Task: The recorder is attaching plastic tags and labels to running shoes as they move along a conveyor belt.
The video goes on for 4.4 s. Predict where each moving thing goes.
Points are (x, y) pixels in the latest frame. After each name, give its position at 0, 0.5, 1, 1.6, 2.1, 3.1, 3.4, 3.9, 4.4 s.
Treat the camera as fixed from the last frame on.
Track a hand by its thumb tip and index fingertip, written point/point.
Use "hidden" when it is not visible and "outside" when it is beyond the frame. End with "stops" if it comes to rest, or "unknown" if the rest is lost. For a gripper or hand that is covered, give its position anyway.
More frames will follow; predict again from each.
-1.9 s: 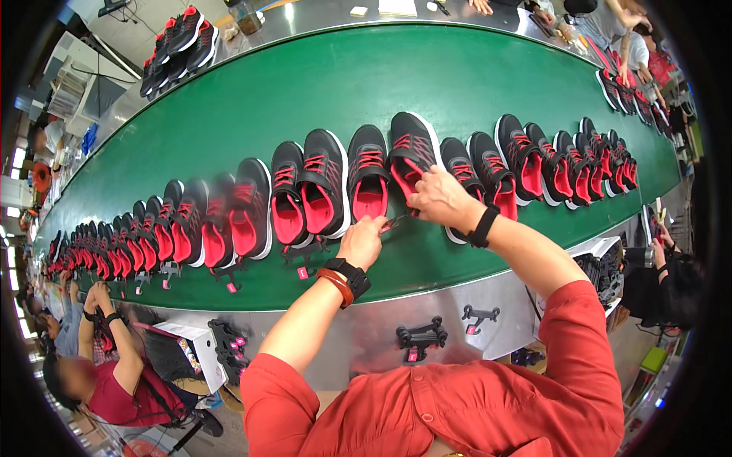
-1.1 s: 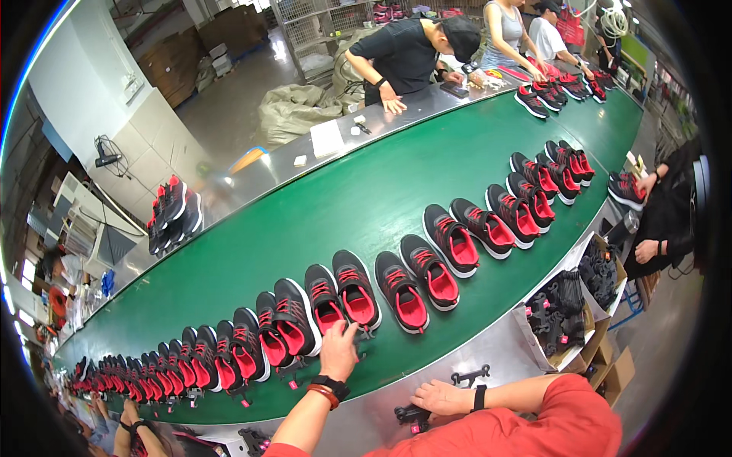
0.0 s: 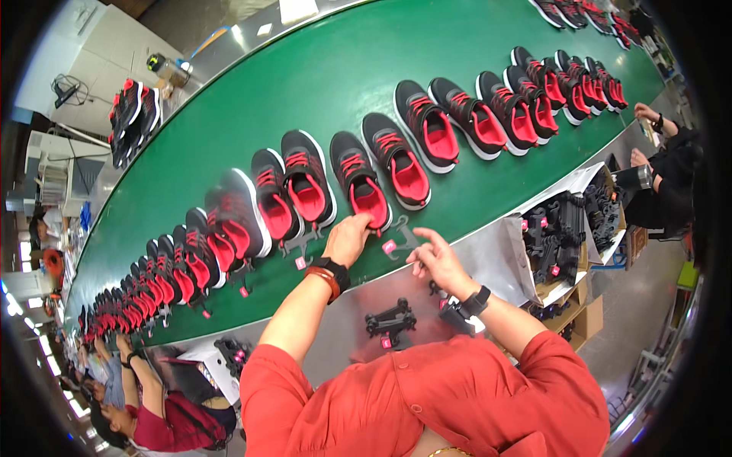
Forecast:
black and red running shoe: (360, 181) (356, 186) (354, 188) (357, 189) (349, 193) (340, 193) (338, 181) (323, 192) (323, 192)
black and red running shoe: (396, 160) (396, 160) (396, 160) (396, 160) (396, 160) (372, 166) (371, 172) (357, 178) (357, 178)
black and red running shoe: (427, 126) (427, 126) (427, 126) (427, 126) (427, 126) (427, 126) (427, 126) (419, 139) (411, 140)
black plastic hanger with pink label: (403, 240) (388, 250) (384, 256) (373, 262) (376, 251) (370, 236) (380, 236) hidden hidden
black plastic hanger with pink label: hidden hidden hidden hidden hidden hidden hidden (423, 308) (451, 204)
left hand: (369, 232)/(371, 220) (364, 237)/(364, 226) (361, 238)/(362, 228) (364, 240)/(364, 231) (368, 252)/(379, 231) (362, 245)/(370, 229) (359, 247)/(374, 222) (411, 196)/(417, 169) (413, 193)/(417, 185)
right hand: (418, 250)/(414, 235) (402, 262)/(400, 244) (396, 267)/(394, 250) (388, 275)/(382, 259) (394, 230)/(391, 230) (390, 216)/(385, 207) (411, 215)/(401, 205) (438, 302)/(440, 302) (463, 219)/(458, 201)

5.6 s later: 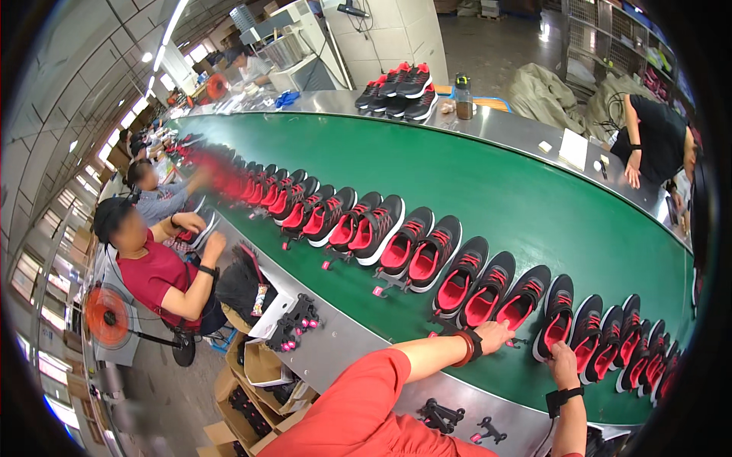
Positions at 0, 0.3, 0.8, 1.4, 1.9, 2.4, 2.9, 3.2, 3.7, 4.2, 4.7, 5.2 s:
black and red running shoe: (556, 316) (540, 318) (556, 307) (561, 310) (562, 311) (564, 312) (562, 305) (545, 306) stops
black and red running shoe: (584, 332) (584, 332) (584, 332) (584, 332) (584, 332) (584, 332) (584, 332) (584, 332) (584, 332) (583, 330) (572, 318) (582, 322)
black plastic hanger with pink label: hidden hidden hidden hidden hidden hidden hidden hidden (460, 425) (470, 430) (540, 376) (531, 383)
left hand: (500, 339)/(509, 335) (492, 339)/(501, 337) (491, 335)/(497, 335) (488, 332)/(493, 332) unknown
right hand: (547, 362)/(554, 354) (524, 361)/(534, 350) (525, 348)/(539, 339) (520, 346)/(535, 343) (519, 345)/(532, 341) (520, 343)/(531, 339) (523, 344)/(532, 336) (525, 353)/(532, 334) (464, 441)/(474, 423) (479, 429)/(483, 427) (544, 387)/(549, 373) (535, 391)/(536, 379)

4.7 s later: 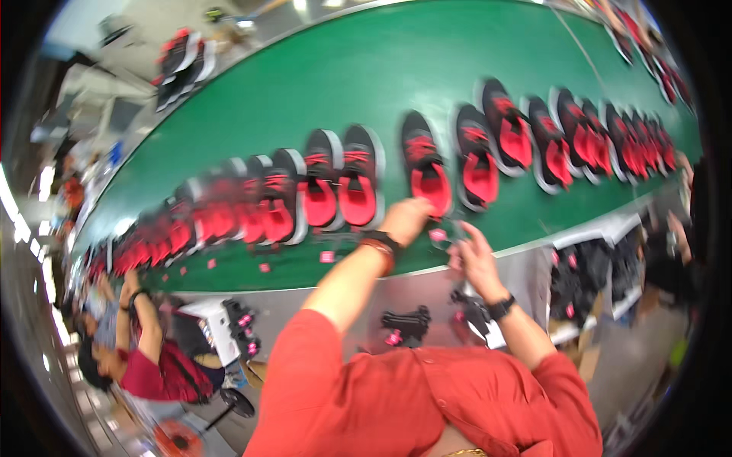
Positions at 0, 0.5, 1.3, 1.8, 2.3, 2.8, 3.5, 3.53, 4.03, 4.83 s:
black and red running shoe: (426, 163) (436, 163) (428, 172) (412, 173) (407, 167) (397, 166) (394, 165) (395, 165) (393, 165) (389, 175)
black and red running shoe: (475, 157) (475, 157) (482, 161) (464, 159) (440, 163) (429, 165) stops
black and red running shoe: (506, 126) (506, 126) (506, 126) (506, 126) (506, 126) (506, 126) (487, 144) (483, 148) (471, 154) (471, 154)
black and red running shoe: (549, 144) (549, 144) (549, 144) (549, 144) (549, 144) (542, 149) (514, 141) (511, 145) (498, 163) (498, 163)
black plastic hanger with pink label: (451, 233) (446, 247) (443, 225) (434, 227) (419, 236) (411, 229) (408, 230) (409, 230) (404, 230) (400, 234)
left hand: (427, 217)/(432, 213) (432, 221)/(436, 215) (409, 230)/(427, 219) (412, 227)/(423, 218) (395, 231)/(408, 220) (388, 226)/(395, 218) (385, 227)/(394, 217) (385, 227)/(394, 217) (388, 223)/(395, 214) (401, 231)/(413, 211)
right hand: (462, 244)/(462, 224) (449, 255)/(445, 240) (483, 222)/(485, 207) (459, 220)/(464, 212) (447, 215)/(443, 201) (524, 166)/(543, 166) (503, 161)/(508, 154) (500, 165)/(505, 158) (586, 382)/(588, 376) unknown

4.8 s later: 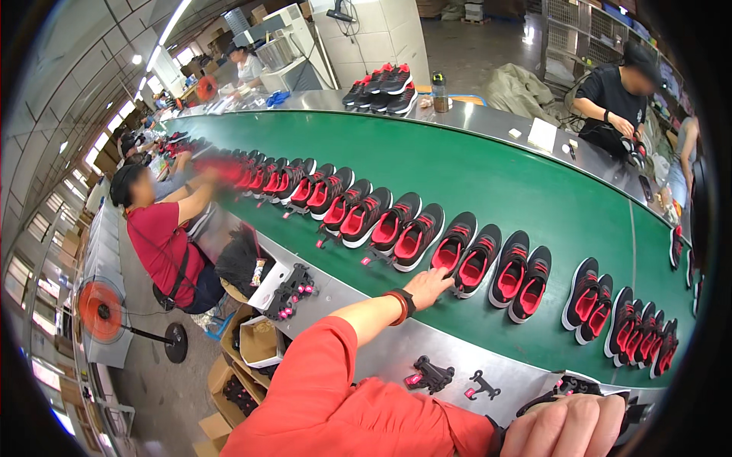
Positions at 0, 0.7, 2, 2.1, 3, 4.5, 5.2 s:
black and red running shoe: (509, 268) (509, 268) (491, 265) (491, 265) (489, 261) (475, 259) (475, 259)
black and red running shoe: (531, 283) (531, 283) (531, 283) (531, 283) (511, 279) (493, 274) (479, 274)
black and red running shoe: (581, 292) (581, 292) (581, 292) (581, 292) (581, 292) (581, 292) (552, 286)
black plastic hanger with pink label: (483, 386) (483, 386) (486, 321) (487, 318) (472, 305) hidden hidden
black plastic hanger with pink label: hidden hidden hidden hidden hidden (436, 379) (477, 375)
left hand: (436, 290)/(453, 279) (454, 303)/(466, 301) (476, 295)/(482, 291) (473, 295)/(480, 289) (467, 303)/(481, 299) (478, 296)/(495, 292) (527, 310)/(534, 306)

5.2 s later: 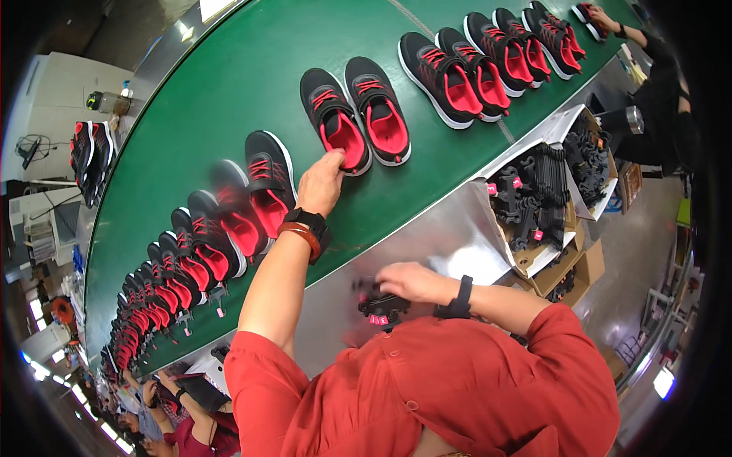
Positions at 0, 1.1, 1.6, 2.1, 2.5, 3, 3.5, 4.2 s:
black and red running shoe: (335, 120) (314, 133) (312, 136) (315, 135) (323, 134) (317, 146) (310, 150) (299, 164)
black and red running shoe: (379, 111) (379, 111) (379, 111) (379, 111) (379, 111) (364, 114) (341, 123) (339, 141)
black plastic hanger with pink label: (372, 288) (364, 187) (366, 184) (364, 185) (357, 207) (355, 184) (348, 193) hidden
left hand: (341, 173)/(341, 161) (342, 180)/(337, 173) (342, 178)/(337, 172) (344, 177)/(339, 170) (349, 200)/(358, 179) (331, 208)/(343, 190) (332, 206)/(339, 192) (371, 176)/(381, 160)
right hand: (384, 287)/(377, 277) (373, 204)/(374, 178) (374, 200)/(374, 176) (372, 203)/(369, 180) (365, 200)/(354, 194) (384, 177)/(387, 162) (370, 182)/(366, 172) (424, 280)/(423, 268)

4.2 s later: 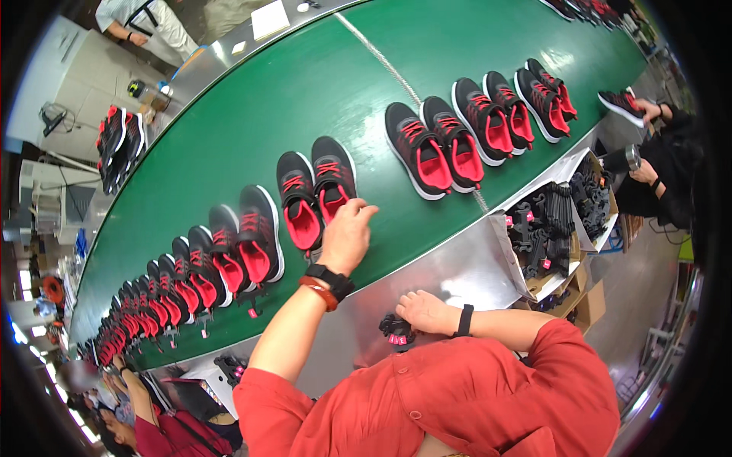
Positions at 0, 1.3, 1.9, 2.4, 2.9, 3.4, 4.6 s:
black and red running shoe: (417, 150) (389, 162) (378, 172) (374, 177) (373, 178) (365, 177) (348, 186)
black and red running shoe: (452, 143) (452, 143) (445, 147) (424, 162) (416, 157) (401, 162) (390, 173)
black and red running shoe: (482, 121) (482, 121) (482, 121) (482, 121) (482, 121) (482, 121) (438, 150)
black and red running shoe: (508, 112) (508, 112) (508, 112) (508, 112) (508, 112) (508, 112) (464, 138)
black and red running shoe: (541, 105) (541, 105) (541, 105) (541, 105) (541, 105) (541, 105) (495, 124)
black and red running shoe: (552, 89) (552, 89) (552, 89) (552, 89) (552, 89) (552, 89) (515, 104)
black plastic hanger with pink label: (397, 324) (415, 229) (394, 219) (399, 220) (396, 223) (384, 236) (382, 246)
left hand: (363, 225)/(373, 210) (397, 218)/(406, 200) (377, 228)/(389, 212) (376, 230)/(387, 218) (373, 235)/(382, 224) (375, 238)/(382, 223) (373, 239)/(374, 237)
right hand: (409, 325)/(408, 314) (424, 222)/(414, 220) (460, 194)/(457, 191) (424, 217)/(428, 205) (419, 213)/(422, 209) (406, 211)/(408, 209) (510, 138)/(510, 125)

